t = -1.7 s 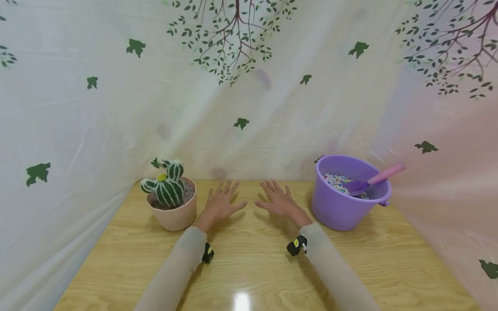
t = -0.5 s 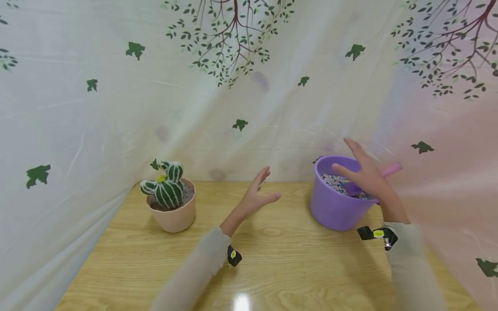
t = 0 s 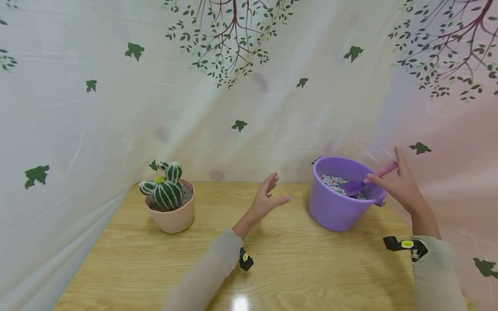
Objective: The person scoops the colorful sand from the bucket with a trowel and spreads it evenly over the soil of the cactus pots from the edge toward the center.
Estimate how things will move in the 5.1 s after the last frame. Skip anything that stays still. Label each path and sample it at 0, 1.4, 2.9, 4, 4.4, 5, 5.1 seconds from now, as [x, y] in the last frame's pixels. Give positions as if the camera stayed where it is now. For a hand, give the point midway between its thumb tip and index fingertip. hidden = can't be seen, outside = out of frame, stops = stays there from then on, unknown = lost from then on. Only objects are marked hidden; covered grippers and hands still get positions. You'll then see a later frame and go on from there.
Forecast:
purple plastic bucket: [343, 194] [343, 194] [317, 193] [266, 191] [258, 191] [253, 191] [254, 191]
left hand: [284, 184] [310, 182] [292, 175] [240, 173] [230, 174] [225, 174] [226, 174]
right hand: [386, 161] [376, 183] [351, 182] [299, 180] [290, 179] [285, 178] [286, 178]

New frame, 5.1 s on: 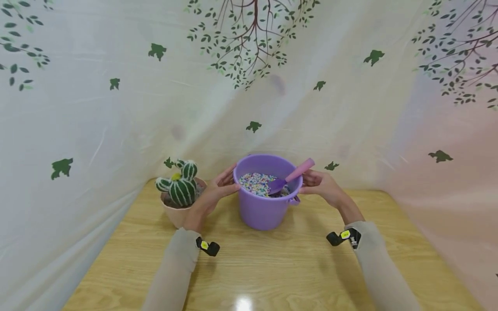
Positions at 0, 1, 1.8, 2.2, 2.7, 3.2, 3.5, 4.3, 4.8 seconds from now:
purple trowel with pink handle: [287, 180] [288, 178] [284, 165] [285, 164] [287, 169] [287, 172] [287, 172] [289, 166] [288, 171]
right hand: [299, 181] [308, 162] [293, 144] [295, 145] [296, 158] [296, 163] [296, 164] [298, 158] [296, 163]

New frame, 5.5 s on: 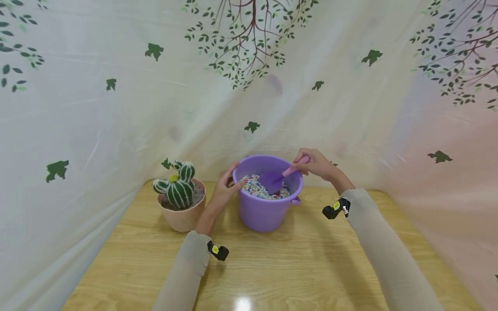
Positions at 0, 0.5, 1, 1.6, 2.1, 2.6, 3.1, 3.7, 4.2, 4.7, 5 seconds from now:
purple trowel with pink handle: [284, 174] [284, 174] [284, 176] [284, 177] [285, 179] [285, 180] [285, 176] [285, 171] [284, 166] [267, 165] [252, 170]
left hand: [242, 172] [242, 172] [242, 171] [242, 171] [242, 172] [242, 172] [242, 171] [242, 171] [242, 170] [227, 159] [198, 157]
right hand: [295, 165] [296, 165] [293, 170] [295, 170] [295, 172] [297, 173] [297, 170] [299, 166] [299, 161] [282, 160] [267, 163]

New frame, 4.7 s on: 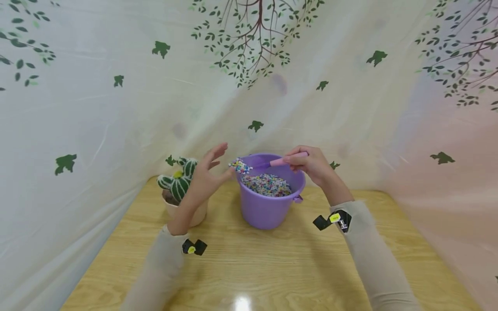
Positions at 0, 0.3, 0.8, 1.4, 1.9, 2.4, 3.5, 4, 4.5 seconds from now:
purple trowel with pink handle: [270, 163] [255, 168] [238, 175] [234, 179] [233, 183] [232, 184] [229, 182] stops
left hand: [231, 156] [202, 153] [169, 161] [162, 177] [170, 189] stops
right hand: [285, 158] [270, 161] [253, 167] [248, 172] [246, 176] [244, 176] [240, 173] stops

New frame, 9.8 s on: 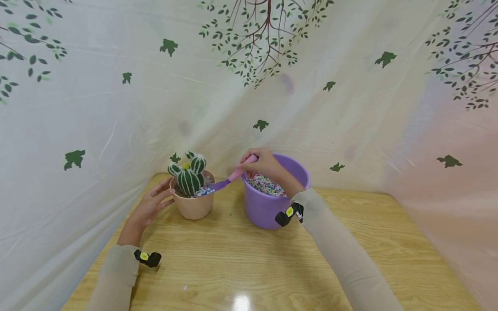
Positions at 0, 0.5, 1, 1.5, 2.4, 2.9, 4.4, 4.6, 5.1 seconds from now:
purple trowel with pink handle: [229, 179] [227, 180] [226, 180] [228, 179] [228, 178] [228, 178] [274, 152] [291, 153] [300, 161]
left hand: [174, 183] [174, 181] [174, 181] [175, 181] [176, 178] [175, 178] [162, 155] [200, 150] [249, 169]
right hand: [240, 166] [238, 166] [237, 165] [239, 164] [239, 163] [239, 164] [292, 142] [306, 142] [305, 153]

